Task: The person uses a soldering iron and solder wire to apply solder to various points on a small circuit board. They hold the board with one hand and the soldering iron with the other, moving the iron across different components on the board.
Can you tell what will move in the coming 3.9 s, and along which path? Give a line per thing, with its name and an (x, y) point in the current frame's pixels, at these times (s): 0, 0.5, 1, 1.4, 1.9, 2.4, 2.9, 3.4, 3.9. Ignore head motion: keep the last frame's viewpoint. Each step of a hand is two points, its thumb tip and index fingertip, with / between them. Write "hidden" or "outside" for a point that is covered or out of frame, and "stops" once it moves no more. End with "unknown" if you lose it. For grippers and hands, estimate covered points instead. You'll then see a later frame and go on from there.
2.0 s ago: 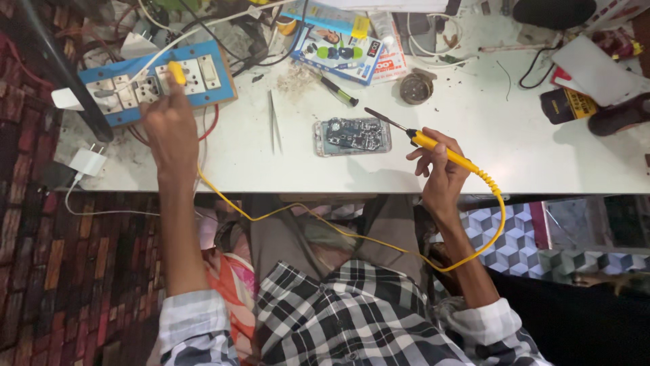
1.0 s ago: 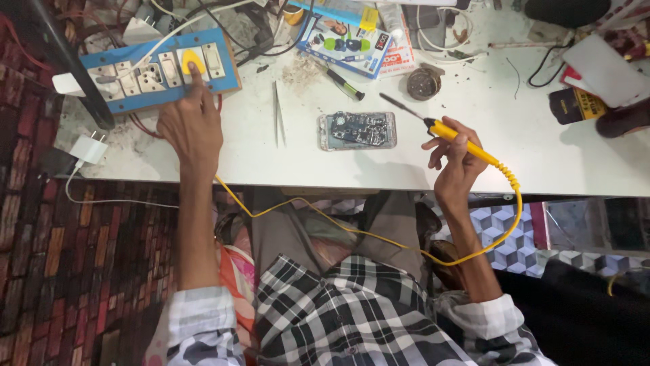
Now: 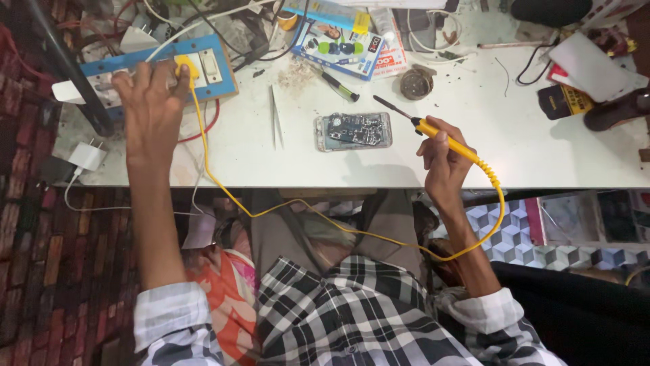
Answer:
yellow soldering iron: (439, 135) (439, 133) (445, 132) (483, 121) (499, 117) (483, 121) (473, 100) (492, 90) (468, 146)
yellow power plug: (186, 67) (180, 63) (184, 65) (188, 64) (185, 61) (182, 59) (186, 45) stops
left hand: (172, 94)/(183, 71) (177, 91)/(175, 62) (183, 89)/(187, 68) (184, 90)/(185, 69) (191, 101)/(184, 71) (185, 85)/(180, 64) (185, 77)/(184, 50) (186, 92)/(166, 54) (304, 139)/(286, 122)
right hand: (442, 132)/(430, 120) (440, 131)/(432, 117) (452, 134)/(444, 117) (511, 121)/(479, 106) (530, 118)/(493, 106) (515, 117)/(479, 113) (494, 98)/(467, 91) (495, 94)/(498, 85) (466, 154)/(466, 147)

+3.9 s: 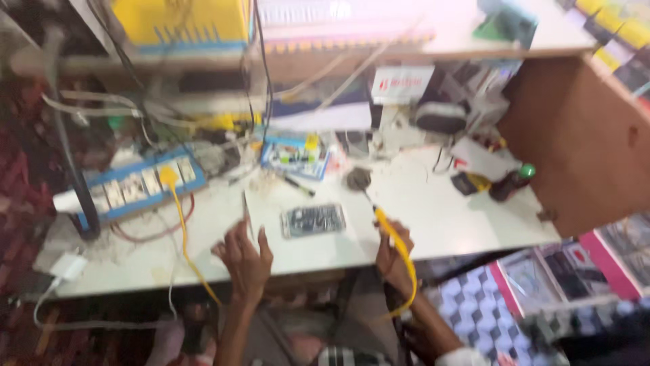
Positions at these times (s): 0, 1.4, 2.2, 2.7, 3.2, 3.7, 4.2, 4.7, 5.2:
yellow soldering iron: (385, 223) (377, 230) (371, 207) (388, 213) (384, 213) (381, 218) (374, 216) (379, 208) (376, 201)
black and green screwdriver: (298, 185) (298, 185) (298, 185) (298, 185) (298, 185) (279, 172) (262, 202) (270, 204) (269, 202)
left hand: (261, 228)/(246, 215) (269, 231)/(271, 209) (316, 229)/(298, 199) (297, 201)/(313, 182) (302, 202)/(310, 181) (279, 180)/(277, 169) (253, 200)/(255, 194) (272, 204)/(273, 198) (270, 203)/(269, 197)
right hand: (384, 228)/(384, 224) (368, 223)/(370, 215) (369, 210)/(374, 202) (383, 214)/(387, 210) (380, 218)/(389, 212) (381, 216)/(384, 214) (376, 212)/(380, 215) (384, 207)/(383, 203) (378, 211)/(378, 196)

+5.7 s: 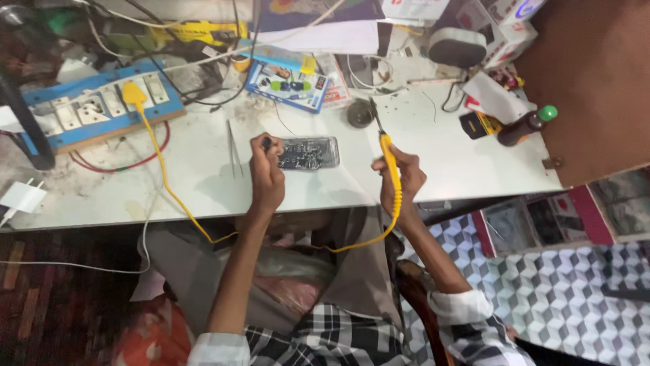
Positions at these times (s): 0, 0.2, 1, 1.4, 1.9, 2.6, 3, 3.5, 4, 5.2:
yellow soldering iron: (389, 155) (387, 170) (367, 160) (379, 158) (373, 165) (375, 171) (374, 172) (372, 168) (373, 167) (386, 162)
black and green screwdriver: (272, 146) (254, 142) (260, 142) (248, 150) (262, 141) (274, 153) (259, 154) (242, 147) (252, 136) (266, 147)
left hand: (270, 150)/(272, 143) (261, 145)/(262, 138) (263, 140)/(265, 136) (251, 147)/(254, 148) (278, 142)/(271, 132) (289, 178)/(275, 146) (267, 148)/(253, 121) (249, 144)/(227, 124) (261, 139)/(242, 115) (268, 144)/(260, 121)
right hand: (380, 163)/(391, 150) (377, 175)/(393, 165) (368, 161)/(368, 149) (390, 153)/(377, 154) (374, 160)/(371, 162) (376, 165)/(372, 168) (375, 166)/(371, 169) (375, 162)/(371, 167) (374, 163)/(369, 168) (394, 151)/(386, 158)

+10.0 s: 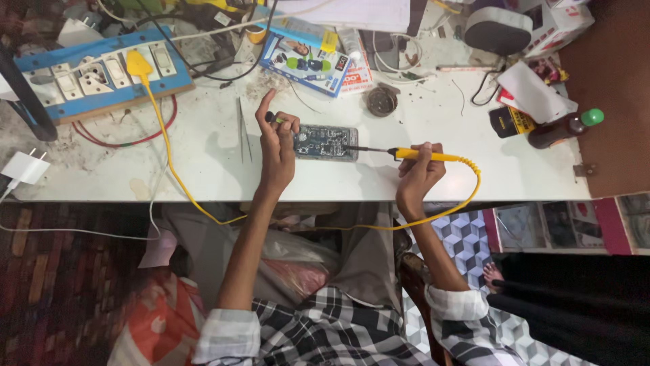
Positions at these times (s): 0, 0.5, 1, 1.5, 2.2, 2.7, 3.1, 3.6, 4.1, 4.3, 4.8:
yellow soldering iron: (413, 155) (409, 153) (408, 152) (409, 153) (411, 152) (407, 148) (405, 148) (393, 137) (392, 117) (394, 129) (447, 150)
black and green screwdriver: (278, 121) (281, 123) (280, 125) (278, 128) (273, 124) (271, 123) (272, 124) (274, 120) (273, 116) (269, 117) (315, 86)
left hand: (286, 120)/(274, 92) (288, 121)/(276, 93) (286, 124)/(276, 101) (286, 123)/(279, 108) (283, 122)/(275, 113) (282, 120)/(273, 109) (284, 121)/(276, 112) (285, 122)/(278, 111) (283, 119)/(276, 110) (280, 115)/(272, 106) (326, 93)/(327, 87)
right hand: (430, 144)/(416, 152) (421, 141)/(410, 149) (415, 142)/(406, 149) (412, 140)/(406, 148) (420, 142)/(409, 147) (418, 139)/(406, 145) (414, 138)/(403, 144) (393, 128)/(390, 132) (383, 108)/(385, 121) (383, 125)/(386, 130) (439, 149)/(446, 140)

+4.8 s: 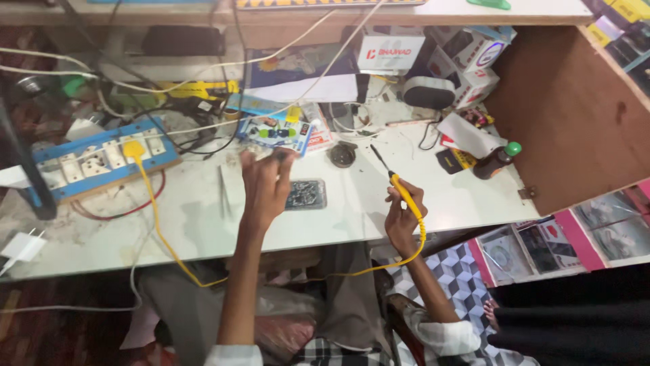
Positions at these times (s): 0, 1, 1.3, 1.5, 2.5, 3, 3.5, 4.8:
yellow soldering iron: (402, 190) (393, 213) (389, 217) (393, 218) (391, 209) (408, 206) (381, 198) (378, 202)
black and green screwdriver: (283, 154) hidden hidden hidden hidden hidden (259, 183) (275, 183)
small round flux tin: (341, 155) (348, 170) (344, 179) (336, 178) (323, 170) (335, 164) stops
left hand: (292, 157)/(293, 153) (349, 188)/(340, 157) (344, 198)/(334, 165) (339, 196)/(328, 165) (331, 193)/(311, 165) (347, 177)/(323, 159) (259, 185)/(252, 175) (277, 180)/(284, 186)
right hand: (395, 191)/(400, 183) (386, 209)/(390, 205) (383, 212)/(387, 208) (387, 209)/(390, 212) (388, 199)/(389, 200) (399, 202)/(410, 195) (381, 195)/(377, 196) (379, 195)/(374, 201)

